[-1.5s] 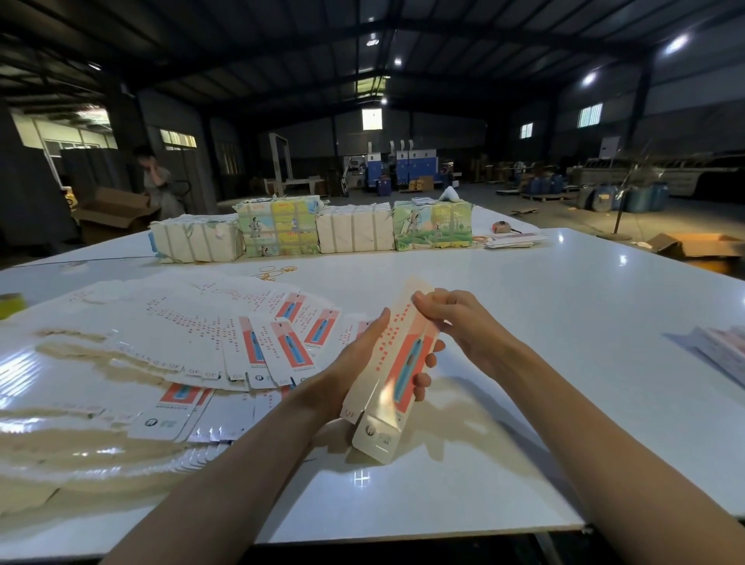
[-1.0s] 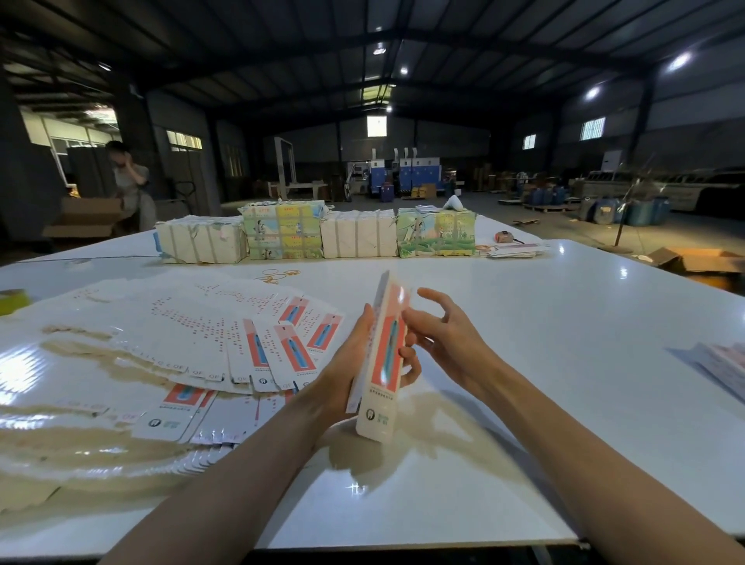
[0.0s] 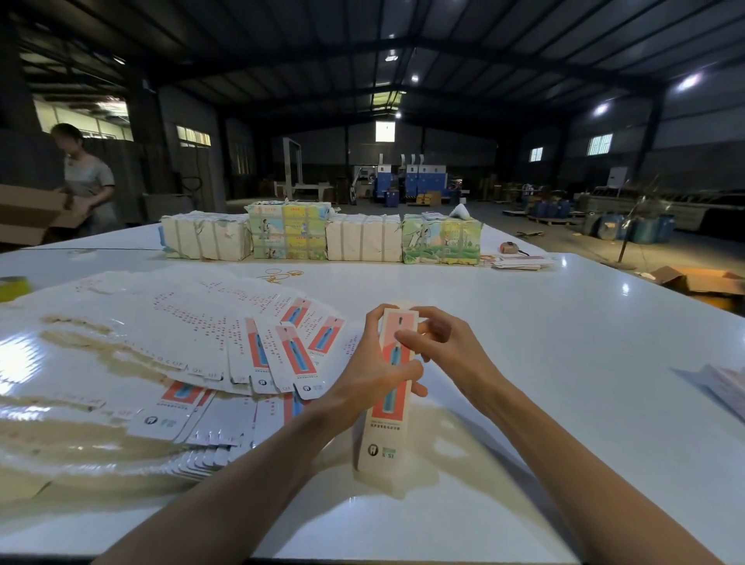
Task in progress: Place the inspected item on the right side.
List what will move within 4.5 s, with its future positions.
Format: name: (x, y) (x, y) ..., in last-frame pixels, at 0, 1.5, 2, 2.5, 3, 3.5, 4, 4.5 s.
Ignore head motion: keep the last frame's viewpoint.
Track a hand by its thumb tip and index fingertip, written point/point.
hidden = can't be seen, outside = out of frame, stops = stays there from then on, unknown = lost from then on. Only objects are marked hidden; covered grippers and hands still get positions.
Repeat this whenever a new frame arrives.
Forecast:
long white and red carton: (390, 384) (389, 402) (390, 402) (390, 405) (382, 394) (385, 401) (386, 400) (380, 375)
left hand: (420, 367)/(396, 308) (432, 388)/(406, 315) (434, 389)/(411, 313) (431, 387)/(413, 330) (420, 367)/(397, 313) (425, 377)/(400, 315) (426, 374)/(397, 318) (390, 341)/(352, 329)
right hand: (400, 326)/(400, 316) (428, 317)/(423, 322) (431, 326)/(422, 328) (432, 331)/(420, 333) (415, 321)/(413, 311) (420, 331)/(413, 331) (416, 326)/(406, 325) (377, 348)/(397, 324)

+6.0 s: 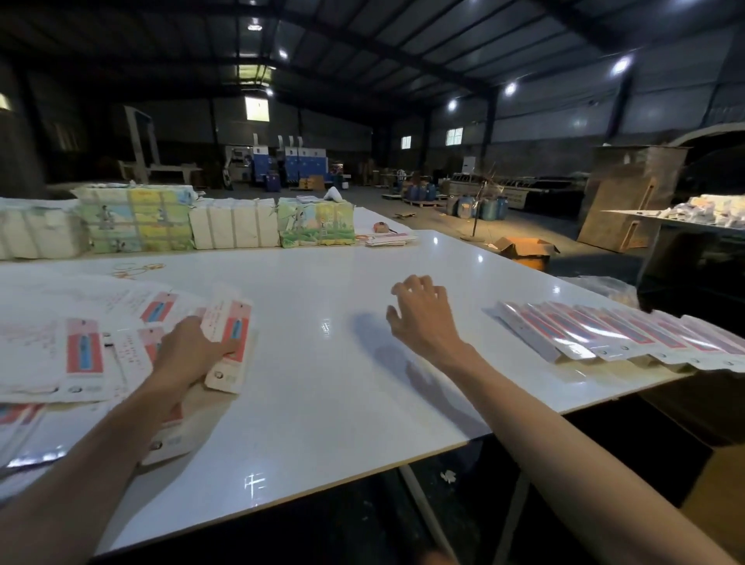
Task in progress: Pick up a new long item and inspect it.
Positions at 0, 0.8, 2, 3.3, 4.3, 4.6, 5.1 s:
long white and red carton: (226, 341) (258, 333) (254, 350) (249, 358) (247, 369) stops
left hand: (241, 341)/(216, 329) (252, 303)/(275, 318) (269, 310)/(291, 343) (287, 330)/(253, 285) (293, 350)/(267, 296) (290, 347)/(269, 304) (290, 354)/(264, 298)
right hand: (394, 305)/(397, 292) (270, 311)/(280, 281) (281, 282)/(279, 312) (263, 304)/(265, 281) (292, 296)/(281, 295) (293, 295)/(281, 297) (286, 297)/(280, 304)

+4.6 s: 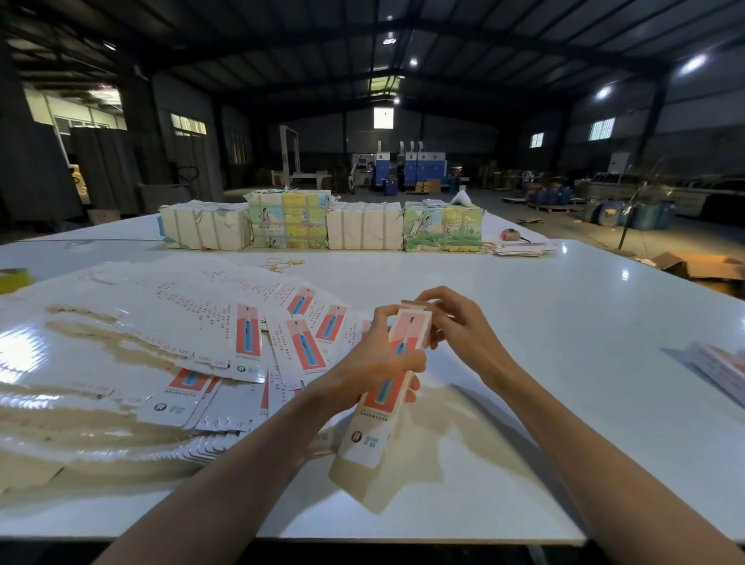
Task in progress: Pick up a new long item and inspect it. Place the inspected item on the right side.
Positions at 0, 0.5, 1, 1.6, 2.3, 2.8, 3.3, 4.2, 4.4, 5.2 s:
long white and red carton: (388, 382) (400, 380) (389, 385) (381, 381) (403, 343) (662, 377) outside outside stops
long white and red carton: (298, 346) (298, 346) (298, 346) (298, 346) (298, 346) (298, 346) (315, 353) (399, 351) (395, 356) (406, 366)
left hand: (426, 362)/(406, 313) (425, 370)/(403, 307) (430, 366)/(408, 304) (416, 352)/(390, 309) (384, 309)/(367, 294) (334, 350)/(314, 344) (355, 358)/(305, 312) (417, 342)/(418, 336) (385, 313)/(413, 334) (408, 316)/(438, 346)
right hand: (430, 306)/(418, 307) (424, 307)/(416, 314) (429, 315)/(415, 318) (410, 319)/(406, 320) (380, 360)/(397, 330) (620, 371)/(632, 352) (725, 382)/(742, 367) (408, 323)/(418, 297) (404, 330)/(416, 309) (432, 300)/(426, 323)

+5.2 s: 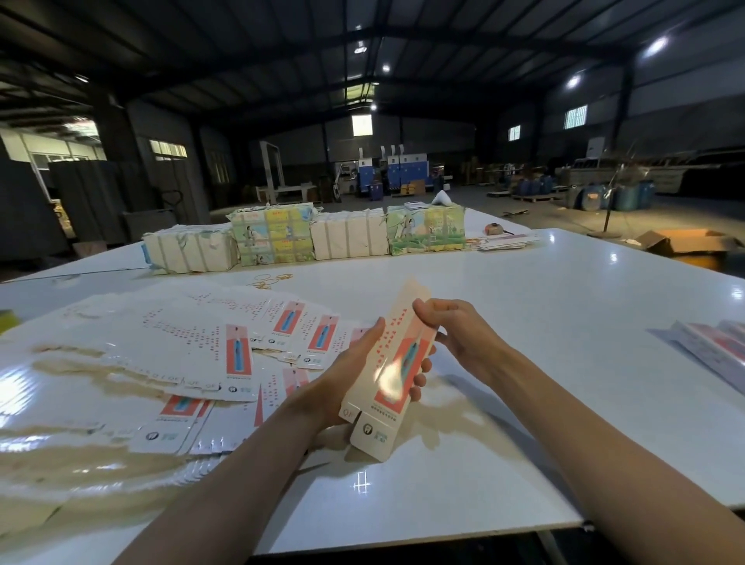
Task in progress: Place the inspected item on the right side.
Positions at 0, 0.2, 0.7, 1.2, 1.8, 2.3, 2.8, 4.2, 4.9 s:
long white and red carton: (392, 370) (389, 368) (379, 338) (389, 365) (372, 382) (376, 390) (370, 392) (378, 393) (403, 333)
left hand: (391, 321)/(424, 347) (393, 322)/(421, 346) (382, 295)/(411, 318) (412, 333)/(364, 285) (409, 352)/(383, 307) (417, 373)/(395, 316) (413, 372)/(383, 310) (415, 362)/(381, 319) (360, 325)/(348, 306)
right hand: (414, 303)/(410, 326) (415, 297)/(409, 323) (406, 304)/(415, 281) (396, 314)/(400, 292) (387, 323)/(388, 320) (416, 312)/(403, 308) (411, 302)/(393, 318) (398, 328)/(392, 328) (401, 362)/(412, 328)

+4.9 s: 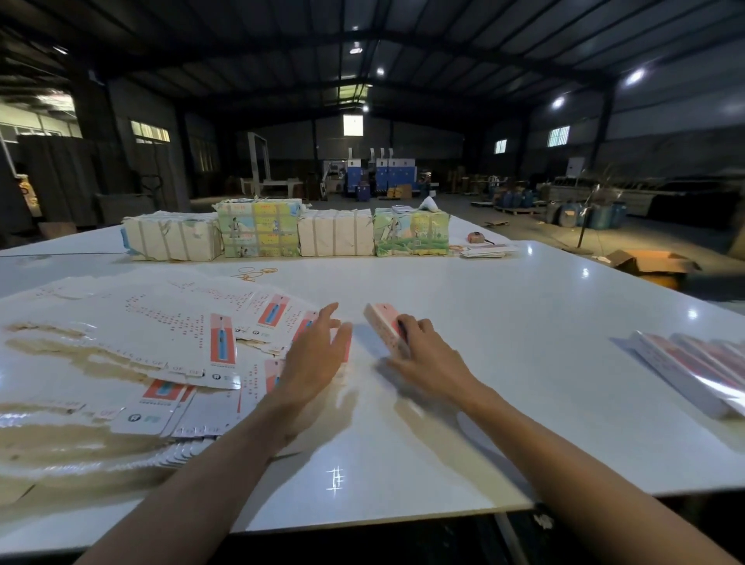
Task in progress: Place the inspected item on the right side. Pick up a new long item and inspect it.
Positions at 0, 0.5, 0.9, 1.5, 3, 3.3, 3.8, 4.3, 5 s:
long white and red carton: (389, 327) (626, 370) (643, 370) stops
long white and red carton: (303, 328) (303, 328) (307, 336) (331, 337) (367, 373) (361, 368) (361, 354) (368, 370) (355, 390)
left hand: (346, 319)/(335, 301) (332, 345)/(310, 338) (325, 348)/(306, 342) (334, 338)/(321, 328) (376, 318)/(405, 354) (375, 316)/(403, 353) (359, 305)/(390, 334) (399, 349)/(363, 287) (396, 376)/(390, 314)
right hand: (384, 357)/(396, 325) (613, 356)/(621, 347) (527, 335)/(538, 323) (373, 339)/(374, 328) (389, 309)/(386, 336) (391, 301)/(382, 327) (376, 310)/(389, 288) (373, 310)/(382, 284) (401, 308)/(395, 300)

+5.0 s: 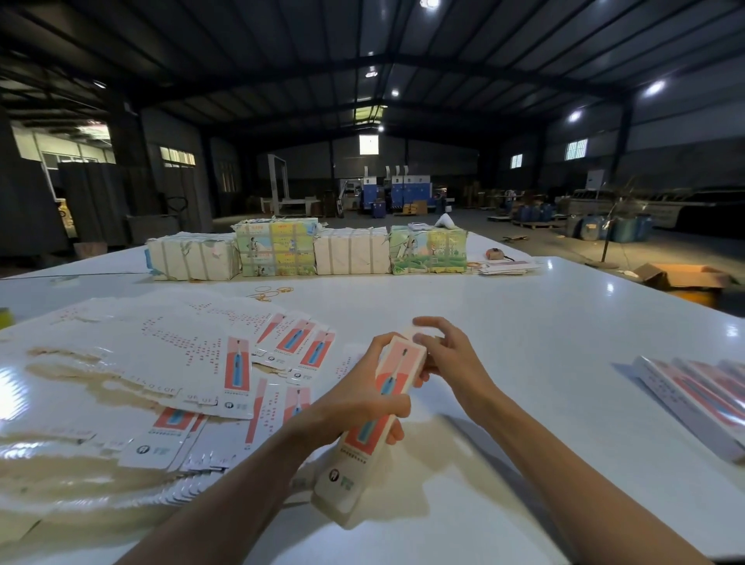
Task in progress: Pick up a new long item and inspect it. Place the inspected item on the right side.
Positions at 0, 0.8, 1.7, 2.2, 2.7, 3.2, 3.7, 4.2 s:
long white and red carton: (370, 422) (369, 416) (370, 421) (363, 414) (383, 396) (463, 356) (698, 402) (723, 414)
left hand: (414, 407)/(407, 340) (413, 399)/(397, 329) (411, 407)/(395, 330) (400, 392)/(377, 327) (396, 361)/(355, 321) (362, 362)/(350, 340) (340, 376)/(320, 386) (360, 374)/(330, 382)
right hand: (418, 332)/(412, 324) (418, 317)/(402, 334) (411, 342)/(398, 342) (396, 346)/(392, 337) (394, 345)/(400, 332) (453, 381)/(467, 352) (682, 402)/(683, 386) (470, 349)/(476, 342)

